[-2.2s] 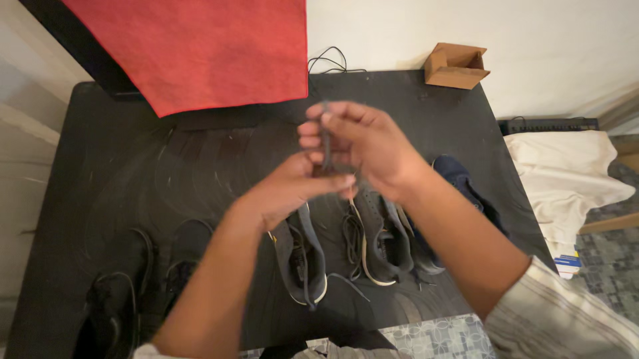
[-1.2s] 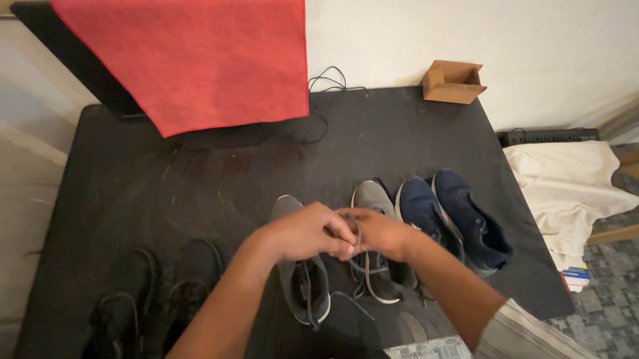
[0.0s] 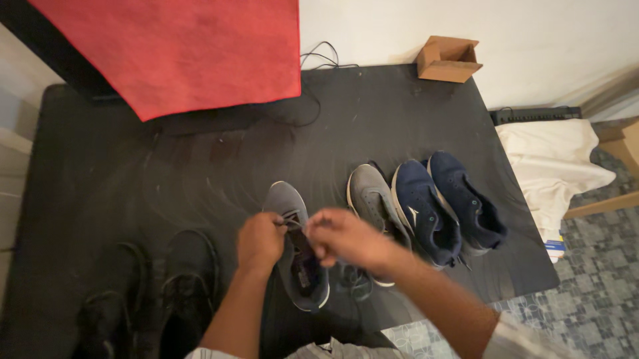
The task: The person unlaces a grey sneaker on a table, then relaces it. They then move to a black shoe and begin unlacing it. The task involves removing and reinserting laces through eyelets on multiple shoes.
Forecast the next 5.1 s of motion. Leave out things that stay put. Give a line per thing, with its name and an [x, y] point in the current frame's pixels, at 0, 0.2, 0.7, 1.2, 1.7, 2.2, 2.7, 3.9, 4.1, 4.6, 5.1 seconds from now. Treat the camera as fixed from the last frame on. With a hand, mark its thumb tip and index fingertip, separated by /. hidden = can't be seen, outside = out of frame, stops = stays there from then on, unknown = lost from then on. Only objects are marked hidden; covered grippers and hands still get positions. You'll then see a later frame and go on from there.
grey sneaker: [298, 247] [305, 246] [305, 259] [302, 264] [297, 261] [296, 257] [302, 256] [307, 274] [298, 273] [299, 272] [294, 263]
grey shoelace: [298, 225] [314, 233] [288, 226] [283, 220] [293, 237] [300, 227] [305, 229] [296, 233] [291, 237] [298, 251] [301, 229]
left hand: [284, 226]/[279, 219] [289, 227]/[286, 222] [278, 226]/[280, 221] [278, 222]/[273, 205] [290, 247]/[288, 228] [290, 242]/[290, 226] [293, 229]/[290, 225] [287, 228]/[289, 229] [286, 226]/[287, 226] [296, 241]/[285, 235] [281, 235]/[273, 233]
right hand: [314, 235]/[310, 238] [321, 225]/[318, 227] [296, 251]/[289, 218] [290, 241]/[291, 225] [303, 228]/[302, 224] [306, 218]/[310, 217] [293, 319]/[307, 307] [297, 236]/[294, 204] [291, 233]/[295, 224] [290, 228]/[289, 228] [299, 212]/[301, 206]

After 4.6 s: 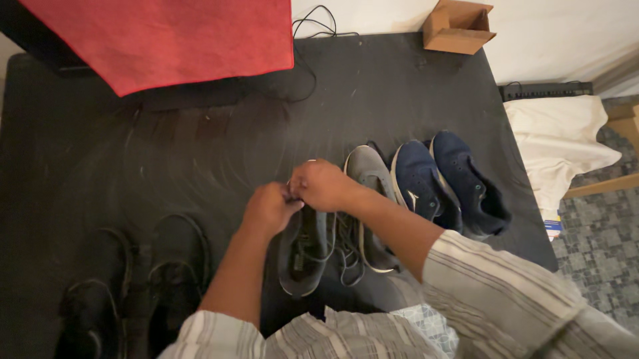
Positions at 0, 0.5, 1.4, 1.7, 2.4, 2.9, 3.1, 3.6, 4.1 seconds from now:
grey sneaker: [306, 234] [300, 226] [301, 218] [297, 223] [298, 223] [297, 216] [298, 218] [292, 219] [286, 220]
grey shoelace: [305, 214] [307, 192] [285, 171] [280, 177] [271, 170] [273, 159] [272, 156] [292, 183] [272, 170]
left hand: [302, 205]/[290, 198] [287, 198]/[279, 196] [278, 176]/[281, 185] [277, 185]/[275, 194] [257, 156]/[258, 165] [263, 149]/[258, 149] [275, 149]/[273, 151] [271, 182]/[265, 179] [266, 172]/[256, 168]
right hand: [295, 190]/[294, 191] [306, 174]/[307, 168] [307, 211]/[312, 205] [293, 217]/[299, 214] [292, 223]/[296, 201] [290, 220]/[297, 201] [287, 186]/[296, 151] [296, 153]/[295, 163] [290, 205]/[290, 175]

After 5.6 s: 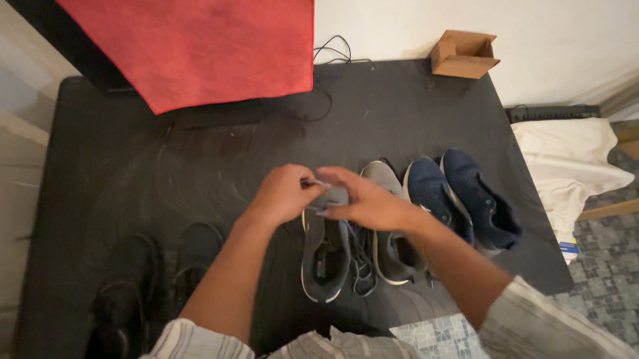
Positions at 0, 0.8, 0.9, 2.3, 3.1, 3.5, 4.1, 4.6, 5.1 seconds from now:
grey sneaker: [326, 239] [322, 255] [325, 254] [322, 258] [321, 254] [321, 267] [318, 262] [321, 246] [324, 256]
grey shoelace: [321, 194] [327, 220] [328, 223] [322, 214] [332, 225] [331, 241] [308, 199] [277, 195] [294, 214]
left hand: [323, 188]/[313, 185] [307, 210]/[306, 215] [307, 211]/[308, 218] [315, 223]/[311, 221] [311, 223]/[308, 219] [314, 234]/[310, 229] [313, 193]/[319, 191] [274, 140]/[268, 140] [252, 205]/[240, 200]
right hand: [328, 214]/[319, 179] [323, 188]/[319, 194] [316, 202]/[316, 199] [312, 183]/[317, 200] [335, 198]/[338, 157] [315, 229]/[322, 225] [296, 157]/[294, 162] [330, 232]/[339, 197] [340, 227]/[342, 225]

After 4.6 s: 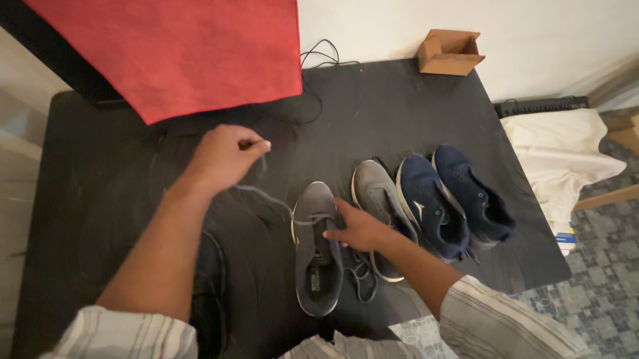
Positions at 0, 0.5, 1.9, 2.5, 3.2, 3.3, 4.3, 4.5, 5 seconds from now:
grey shoelace: [272, 199] [289, 218] [311, 183] [310, 213] [310, 230] [305, 230] [324, 212] [325, 219] [307, 232]
left hand: [267, 145]/[262, 145] [247, 211]/[235, 206] [306, 152]/[312, 166] [272, 157]/[272, 172] [306, 211]/[309, 214] [306, 208]/[311, 211] [323, 247]/[325, 254] [323, 258]/[328, 264] [310, 230]/[300, 222]
right hand: [325, 235]/[333, 199] [336, 229]/[337, 228] [314, 167]/[309, 152] [365, 149]/[352, 160] [343, 240]/[335, 237] [342, 236]/[330, 221] [336, 203]/[333, 198] [343, 250]/[350, 249] [317, 219]/[311, 208]

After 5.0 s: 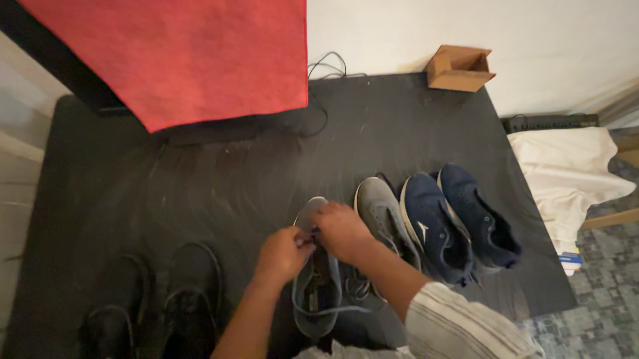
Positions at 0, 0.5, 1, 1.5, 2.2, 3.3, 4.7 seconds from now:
grey sneaker: [316, 271] [312, 275] [316, 265] [320, 270] [314, 266] [301, 256] [303, 260]
grey shoelace: [309, 249] [304, 256] [313, 250] [315, 262] [320, 251] [314, 237] [304, 244]
left hand: [312, 247]/[302, 239] [306, 244]/[303, 241] [305, 247]/[301, 235] [296, 238]/[297, 238] [309, 253]/[297, 236] [290, 235]/[281, 223] [299, 262]/[306, 274]
right hand: [319, 236]/[313, 225] [316, 238]/[317, 233] [320, 233]/[315, 232] [307, 242]/[315, 243] [311, 222]/[312, 229] [316, 222]/[329, 209] [307, 279]/[306, 279]

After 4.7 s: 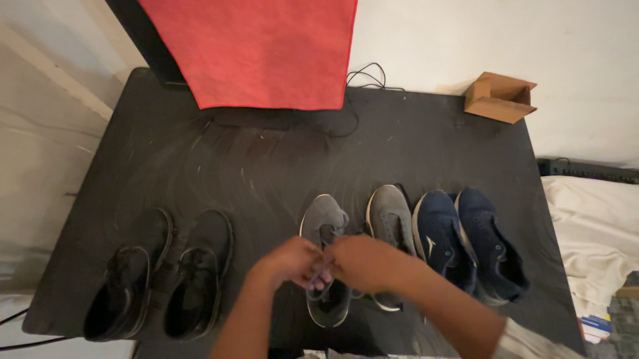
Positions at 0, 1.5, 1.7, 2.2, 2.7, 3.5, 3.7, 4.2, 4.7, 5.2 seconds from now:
grey sneaker: [326, 254] [345, 265] [340, 266] [340, 264] [343, 261] [347, 260] [345, 260] [345, 263] [343, 262] [350, 265]
grey shoelace: [330, 239] [369, 246] [370, 237] [364, 234] [353, 265] [368, 234] [360, 247] [350, 239] [360, 226] [350, 224]
left hand: [322, 256]/[325, 269] [313, 240]/[312, 236] [337, 234]/[335, 212] [336, 231]/[334, 226] [333, 225]/[328, 227] [336, 222]/[334, 224] [331, 226]/[330, 216] [340, 220]/[337, 216] [335, 222]/[331, 214] [340, 227]/[338, 215]
right hand: [329, 274]/[328, 274] [371, 198]/[370, 203] [369, 210]/[366, 208] [386, 222]/[385, 221] [347, 226]/[351, 227] [381, 208]/[381, 207] [367, 219]/[365, 195] [345, 214]/[342, 215] [366, 203]/[366, 202] [356, 222]/[350, 202]

